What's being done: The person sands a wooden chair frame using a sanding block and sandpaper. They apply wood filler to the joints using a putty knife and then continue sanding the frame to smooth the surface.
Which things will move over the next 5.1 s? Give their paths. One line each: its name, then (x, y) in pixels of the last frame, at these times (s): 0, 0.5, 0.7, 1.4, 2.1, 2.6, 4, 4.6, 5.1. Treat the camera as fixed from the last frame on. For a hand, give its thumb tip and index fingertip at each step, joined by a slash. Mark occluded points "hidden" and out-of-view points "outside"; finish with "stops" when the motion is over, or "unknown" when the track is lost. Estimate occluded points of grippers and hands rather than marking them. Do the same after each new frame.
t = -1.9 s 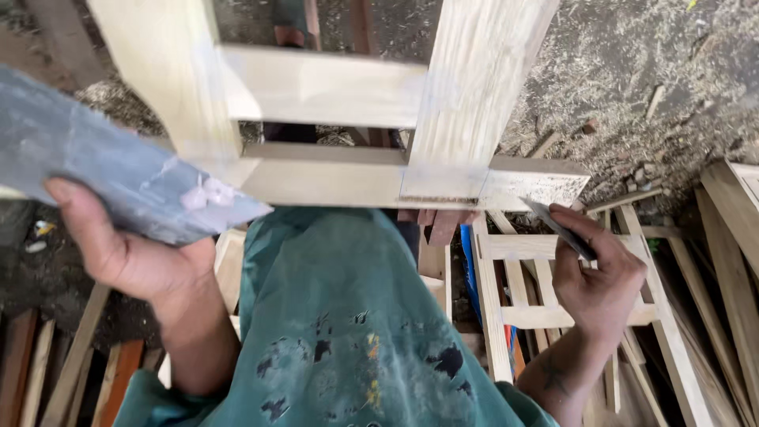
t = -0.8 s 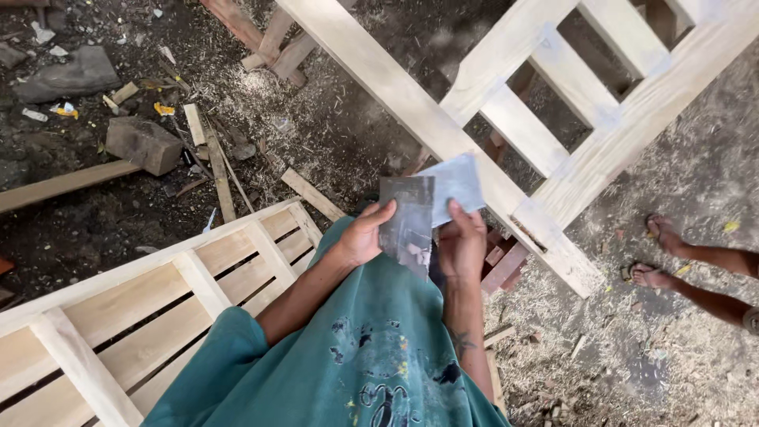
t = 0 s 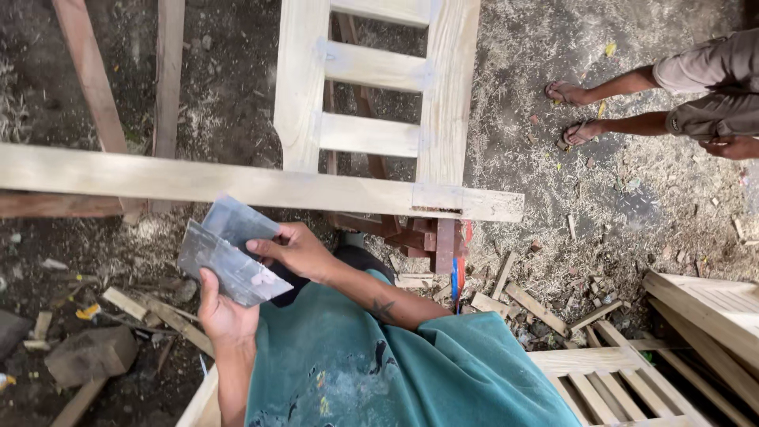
large metal putty plate with filler: (228, 267) outside outside outside outside outside (125, 51) (113, 58) (120, 57)
small metal scraper blade: (243, 224) outside outside outside outside outside outside outside outside
left hand: (199, 271)/(213, 246) outside outside outside outside outside (105, 45)/(118, 55) (94, 53)/(108, 66) (102, 50)/(115, 61)
right hand: (251, 245)/(247, 244) (167, 221)/(169, 228) (41, 211)/(42, 184) outside outside outside outside outside outside

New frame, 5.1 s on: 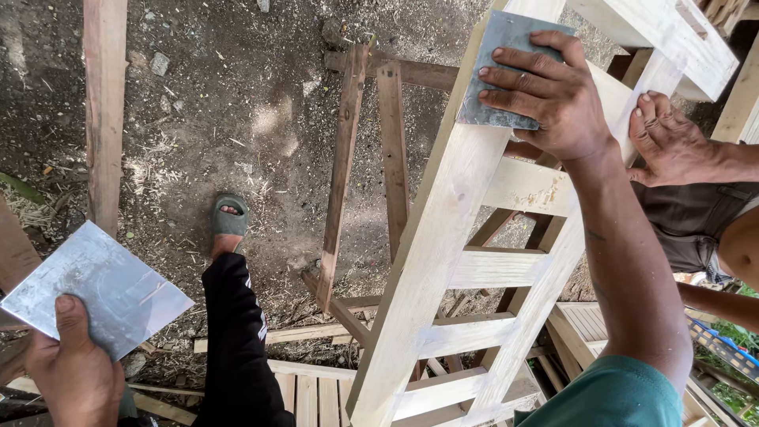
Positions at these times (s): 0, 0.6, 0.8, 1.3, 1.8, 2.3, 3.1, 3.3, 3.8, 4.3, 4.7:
large metal putty plate with filler: (96, 291) (97, 288) (78, 284) (96, 287) (116, 277) (94, 283) (87, 296) (92, 296) (80, 324) outside outside
small metal scraper blade: (512, 71) (553, 93) (516, 93) (498, 103) (493, 102) (527, 71) (503, 86) (504, 83) (560, 137) outside outside
left hand: (68, 303)/(85, 290) (66, 299)/(85, 291) (45, 303)/(64, 292) (68, 300)/(90, 294) (89, 292)/(103, 280) (62, 298)/(80, 285) (59, 309)/(77, 299) (60, 310)/(76, 299) (33, 340)/(53, 311) outside outside
right hand: (498, 116)/(488, 100) (511, 132)/(517, 116) (494, 133)/(492, 124) (473, 136)/(470, 126) (474, 136)/(467, 127) (501, 115)/(494, 104) (480, 119)/(476, 111) (485, 119)/(479, 111) (544, 156)/(528, 154) outside outside

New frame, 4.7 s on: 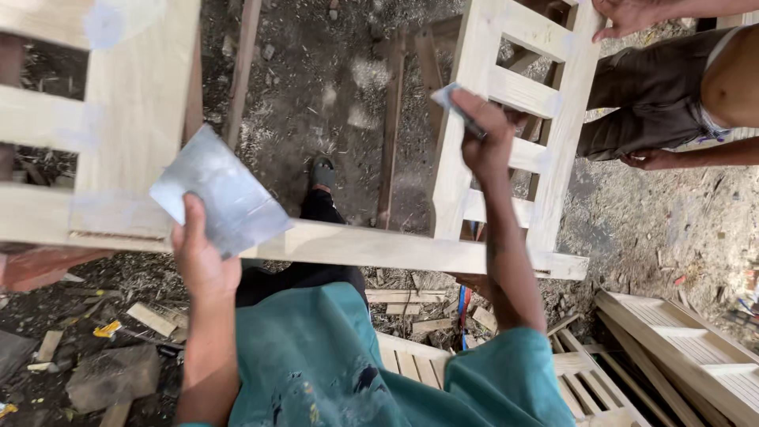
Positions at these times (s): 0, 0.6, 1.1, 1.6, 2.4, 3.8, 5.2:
large metal putty plate with filler: (219, 193) (254, 173) (264, 168) (252, 167) (250, 285) (103, 355) (235, 341)
small metal scraper blade: (458, 109) outside outside outside (250, 231) (89, 300) (244, 287)
left hand: (189, 203)/(201, 182) (222, 151)/(221, 147) (237, 154)/(234, 152) (239, 161)/(238, 157) (219, 288)/(239, 270) (54, 358)/(46, 316) (202, 337)/(212, 312)
right hand: (469, 113)/(451, 100) outside outside outside (281, 252)/(263, 249) (232, 275)/(214, 291) (289, 272)/(259, 268)

